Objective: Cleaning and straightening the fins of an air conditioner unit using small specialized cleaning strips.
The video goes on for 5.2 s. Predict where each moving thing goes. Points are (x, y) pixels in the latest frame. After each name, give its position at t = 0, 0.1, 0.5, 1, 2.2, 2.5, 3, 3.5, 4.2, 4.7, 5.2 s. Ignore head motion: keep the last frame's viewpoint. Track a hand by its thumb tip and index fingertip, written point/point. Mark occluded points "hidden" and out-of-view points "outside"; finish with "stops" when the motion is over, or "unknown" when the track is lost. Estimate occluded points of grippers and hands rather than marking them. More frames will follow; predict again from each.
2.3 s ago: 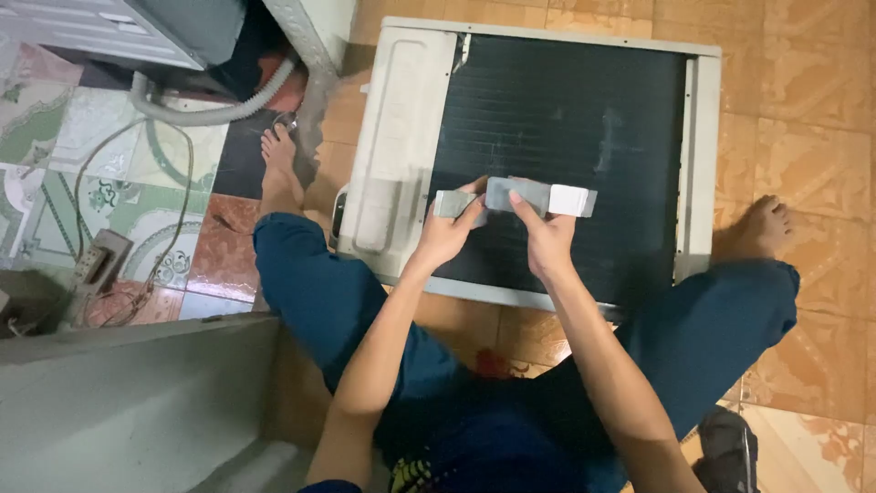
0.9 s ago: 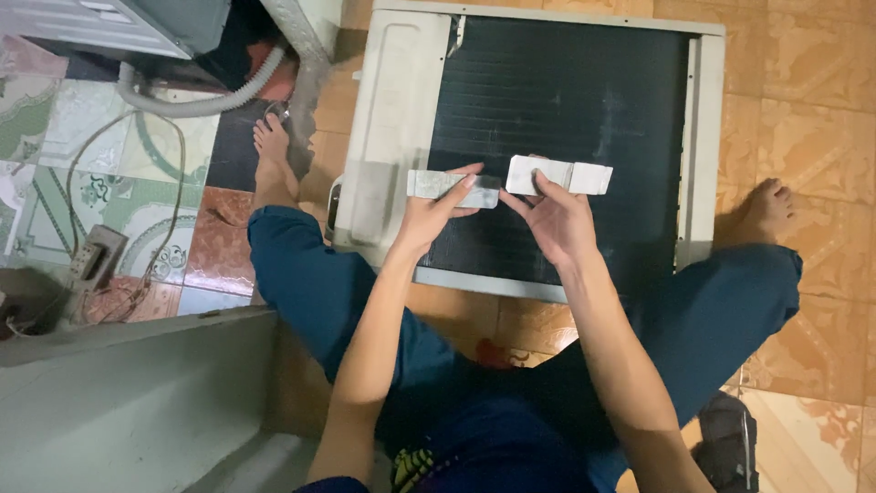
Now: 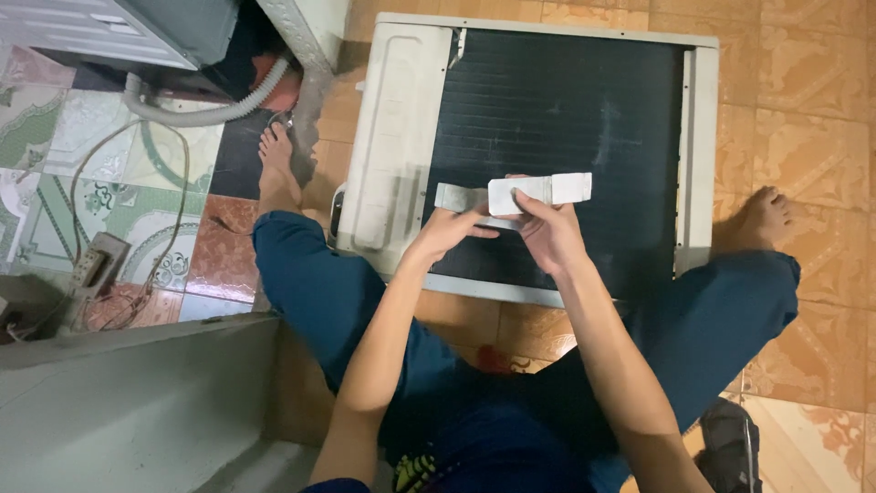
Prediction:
gray metal strip: (474, 204) (474, 204) (461, 189) (460, 195) (459, 202) (464, 192) (463, 195) (466, 192) (477, 188) stops
bent metal strip with white patch: (539, 192) (536, 192) (534, 192) (518, 198) (519, 202) (523, 201) (523, 201) (521, 202) (567, 197) (551, 198) (547, 198)
left hand: (492, 207)/(491, 192) (494, 205)/(493, 190) (467, 164)/(491, 165) (498, 192)/(511, 180) (505, 204)/(501, 167) (513, 199)/(505, 175) (523, 203)/(512, 189) (502, 193)/(507, 185) (494, 194)/(482, 176) (488, 198)/(484, 183) (487, 197)/(483, 181)
right hand: (516, 194)/(523, 177) (511, 193)/(521, 180) (509, 191)/(519, 178) (499, 199)/(503, 188) (548, 177)/(503, 191) (552, 181)/(505, 186) (541, 179)/(502, 183) (507, 197)/(512, 193) (538, 200)/(562, 182) (529, 196)/(536, 206) (530, 196)/(531, 213)

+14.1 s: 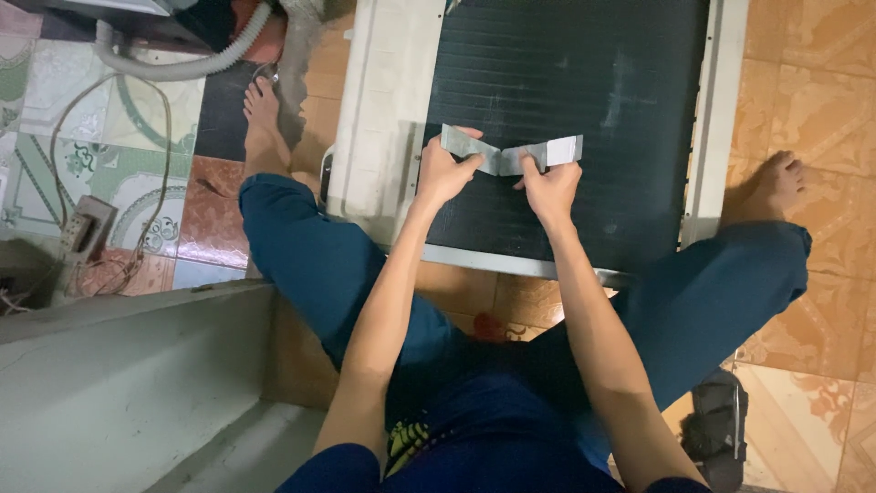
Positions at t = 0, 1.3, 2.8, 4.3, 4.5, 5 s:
gray metal strip: (471, 149) (469, 148) (473, 149) (494, 144) stops
bent metal strip with white patch: (541, 155) (542, 157) (594, 194) (573, 174) stops
left hand: (475, 156)/(480, 136) (485, 157)/(483, 142) (488, 153)/(498, 138) (510, 152)/(509, 136) stops
right hand: (525, 151)/(518, 173) (525, 154)/(519, 175) (568, 180)/(582, 174) (557, 175)/(549, 166) stops

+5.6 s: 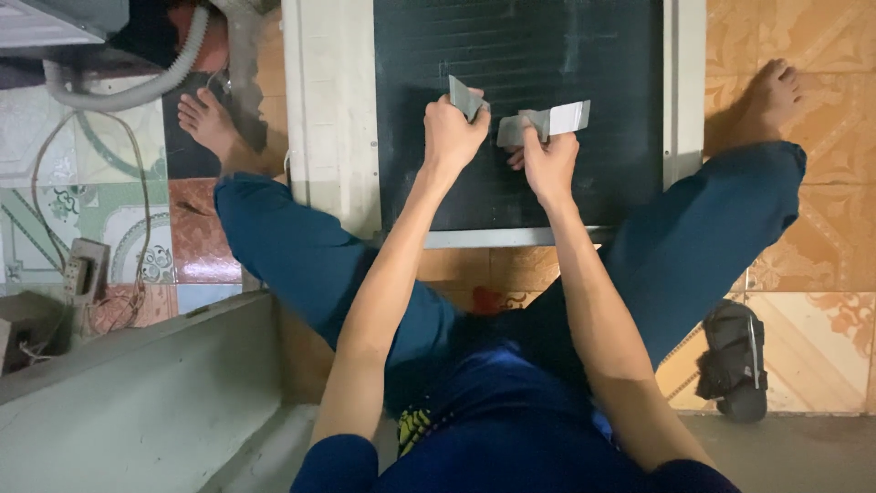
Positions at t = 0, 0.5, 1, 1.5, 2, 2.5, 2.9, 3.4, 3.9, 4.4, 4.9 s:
gray metal strip: (465, 100) (468, 110) (469, 110) (469, 114) (471, 114) (469, 119) (470, 123) (475, 125) (474, 122) (472, 126) (472, 133)
bent metal strip with white patch: (545, 123) (534, 119) (524, 114) (533, 115) (533, 120) (518, 118) (529, 120) (528, 124) (539, 124) (533, 125) (520, 127)
left hand: (481, 110)/(477, 96) (485, 120)/(479, 110) (487, 116)/(480, 107) (487, 121)/(484, 106) (486, 124)/(482, 108) (487, 125)/(480, 115) (486, 128)/(483, 113) (484, 127)/(482, 111) (484, 130)/(478, 114) (486, 135)/(485, 119) (488, 137)/(481, 125)
right hand: (528, 126)/(524, 122) (515, 118)/(518, 129) (511, 112)/(517, 140) (515, 111)/(509, 144) (519, 117)/(513, 147) (505, 117)/(514, 152) (509, 119)/(505, 158) (511, 122)/(506, 146) (514, 122)/(520, 161) (513, 122)/(513, 153) (505, 125)/(521, 160)

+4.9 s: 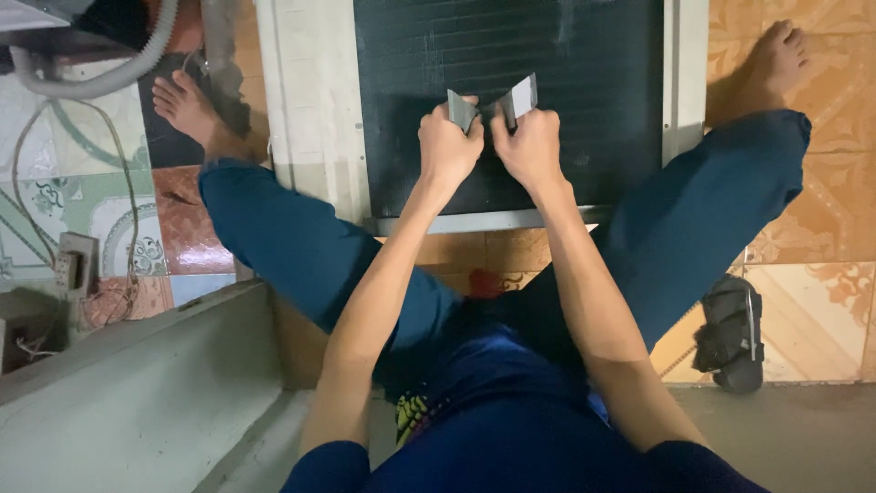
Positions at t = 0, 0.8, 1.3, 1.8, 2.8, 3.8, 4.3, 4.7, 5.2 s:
gray metal strip: (461, 111) (462, 110) (464, 109) (458, 113) (459, 114) (462, 117) (461, 119) (464, 122) (458, 132)
bent metal strip with white patch: (512, 104) (520, 106) (523, 103) (524, 106) (519, 113) (524, 115) (523, 115) (527, 117) (544, 111)
left hand: (478, 115)/(471, 102) (477, 116)/(475, 97) (478, 116)/(469, 97) (472, 112)/(469, 108) (476, 114)/(475, 106) (476, 118)/(472, 109) (476, 120)/(472, 111) (476, 122)/(472, 116) (474, 139)/(472, 125)
right hand: (495, 103)/(514, 140) (495, 104)/(497, 140) (504, 102)/(501, 130) (498, 104)/(514, 149) (496, 110)/(502, 154) (498, 109)/(507, 148) (501, 113)/(509, 150) (507, 113)/(507, 151) (526, 107)/(521, 117)

